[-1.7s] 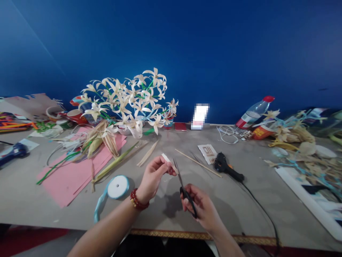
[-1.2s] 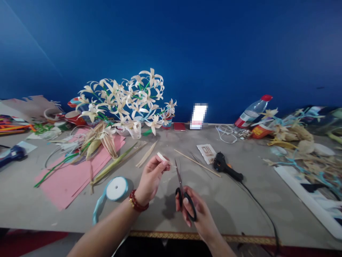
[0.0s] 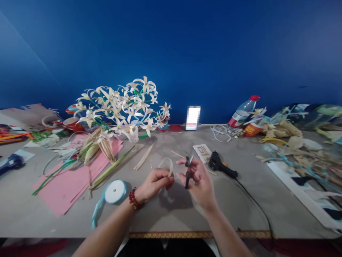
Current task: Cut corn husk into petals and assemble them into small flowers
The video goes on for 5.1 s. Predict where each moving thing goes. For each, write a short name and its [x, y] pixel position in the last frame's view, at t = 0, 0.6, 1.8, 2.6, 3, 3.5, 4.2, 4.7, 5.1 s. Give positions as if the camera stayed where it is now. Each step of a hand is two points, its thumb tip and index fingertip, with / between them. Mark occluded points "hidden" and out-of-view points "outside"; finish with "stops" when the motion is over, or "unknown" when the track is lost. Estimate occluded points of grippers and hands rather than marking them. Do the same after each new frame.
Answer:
black-handled scissors: [189, 170] [177, 171] [177, 185] [179, 185] [184, 187] [186, 189] [175, 167] [181, 169] [198, 154]
small corn husk petal: [169, 163] [170, 170] [169, 173] [170, 175] [171, 181] [167, 185] [166, 167] [177, 179] [174, 162]
left hand: [175, 178]/[169, 191] [172, 173]/[170, 173] [168, 171]/[167, 175] [169, 171]/[167, 173] [170, 174]/[167, 175] [170, 174]/[167, 177] [166, 167]/[165, 168] [174, 179]/[174, 178] [173, 174]/[172, 174]
right hand: [177, 174]/[181, 163] [169, 177]/[176, 171] [175, 190]/[181, 194] [176, 190]/[184, 195] [181, 193]/[189, 197] [185, 196]/[192, 198] [167, 178]/[175, 171] [179, 181]/[182, 172] [189, 163]/[191, 158]

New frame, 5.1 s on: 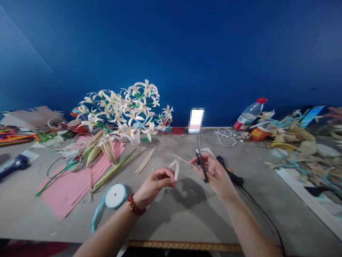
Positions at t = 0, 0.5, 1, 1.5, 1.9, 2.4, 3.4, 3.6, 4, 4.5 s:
black-handled scissors: [201, 160] [187, 198] [187, 199] [186, 200] [188, 201] [188, 201] [186, 199] [187, 200] [195, 186] [181, 172]
small corn husk petal: [176, 168] [168, 168] [169, 169] [169, 168] [169, 167] [168, 168] [168, 168] [169, 169] [174, 180] [175, 190]
left hand: [175, 181]/[173, 180] [169, 172]/[167, 174] [171, 175]/[170, 178] [171, 175]/[170, 178] [171, 175]/[170, 178] [171, 176]/[170, 179] [172, 177]/[170, 180] [173, 178]/[170, 181] [176, 184]/[174, 185] [179, 189]/[173, 191]
right hand: [192, 170]/[194, 164] [181, 206]/[188, 207] [182, 206]/[190, 208] [181, 206]/[191, 209] [182, 206]/[194, 210] [185, 204]/[193, 210] [184, 203]/[194, 209] [185, 204]/[195, 210] [187, 191]/[192, 190] [176, 184]/[179, 174]

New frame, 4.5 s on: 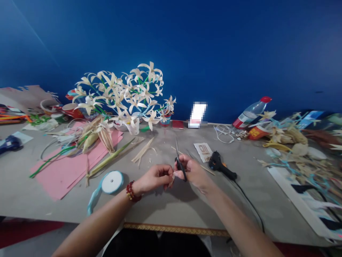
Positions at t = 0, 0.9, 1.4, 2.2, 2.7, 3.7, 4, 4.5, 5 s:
black-handled scissors: [180, 163] [182, 161] [187, 158] [176, 168] [175, 170] [177, 166] [177, 165] [175, 171] [175, 171]
small corn husk petal: [172, 180] [173, 170] [172, 167] [157, 153] [156, 154] [158, 154] [165, 164] [163, 159] [164, 160]
left hand: [176, 179]/[170, 180] [173, 170]/[169, 172] [168, 162]/[170, 167] [160, 154]/[159, 157] [161, 154]/[158, 157] [162, 156]/[159, 158] [167, 161]/[165, 162] stops
right hand: [174, 174]/[177, 165] [175, 171]/[178, 165] [176, 168]/[181, 163] [176, 172]/[179, 173] [173, 176]/[179, 175] [174, 171]/[182, 173] [175, 169]/[181, 171] [172, 176]/[178, 175] [172, 176]/[180, 177]

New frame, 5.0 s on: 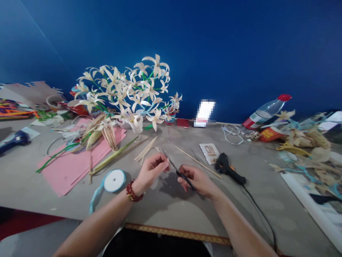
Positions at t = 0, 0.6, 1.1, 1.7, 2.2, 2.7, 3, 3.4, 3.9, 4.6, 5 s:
black-handled scissors: [179, 173] [179, 173] [182, 166] [188, 162] [186, 167] [180, 168] stops
small corn husk petal: [167, 161] [168, 162] [170, 163] [180, 177] [173, 169] [178, 177] [176, 174] [179, 169] stops
left hand: [169, 162]/[168, 165] [171, 162]/[168, 165] [172, 164]/[170, 167] [180, 173]/[175, 178] [174, 167]/[171, 172] [180, 174]/[176, 180] [178, 171]/[177, 176] [176, 172]/[177, 174] [175, 171]/[175, 173] [169, 165]/[174, 167] [173, 170]/[174, 175]
right hand: [176, 179]/[184, 179] [175, 181]/[184, 180] [176, 172]/[183, 171] [181, 171]/[184, 166] [187, 171]/[192, 173] [183, 174]/[176, 171] [183, 174]/[180, 175] [182, 173]/[182, 175] [182, 170]/[181, 173] [183, 171]/[184, 176] [181, 173]/[181, 178]

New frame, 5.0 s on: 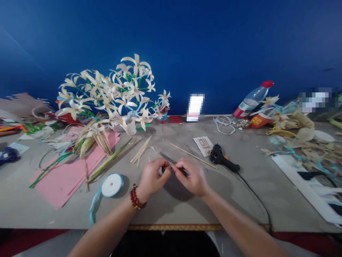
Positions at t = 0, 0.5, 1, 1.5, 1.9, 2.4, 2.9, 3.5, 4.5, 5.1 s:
left hand: [168, 167]/[169, 171] [169, 167]/[171, 170] [170, 167]/[172, 168] [166, 164]/[168, 164] [168, 168]/[170, 171] [168, 169]/[168, 174] stops
right hand: [176, 168]/[176, 173] [176, 168]/[177, 172] [177, 167]/[177, 171] [179, 166]/[180, 170] [175, 168]/[174, 167] [180, 162]/[179, 164] [176, 165]/[175, 167] [181, 160]/[180, 163] [176, 165]/[175, 167] [176, 167]/[171, 168]

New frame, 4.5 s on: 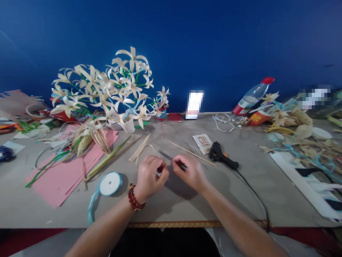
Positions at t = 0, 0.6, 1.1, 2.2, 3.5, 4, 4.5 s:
small corn husk petal: [170, 165] [169, 164] [170, 162] [166, 137] [159, 133] hidden hidden
long corn husk strip: [141, 148] [141, 148] [141, 148] [141, 148] [141, 148] [149, 145] [152, 150]
left hand: [164, 167]/[165, 172] [164, 164]/[165, 172] [170, 168]/[171, 155] [165, 159]/[163, 162] [166, 164]/[168, 167] [173, 180]/[178, 182] [161, 154]/[163, 161]
right hand: [175, 163]/[175, 165] [175, 165]/[171, 166] [177, 161]/[177, 163] [168, 138]/[167, 139] [162, 132]/[159, 133] [154, 145]/[156, 145] [166, 151]/[164, 153]

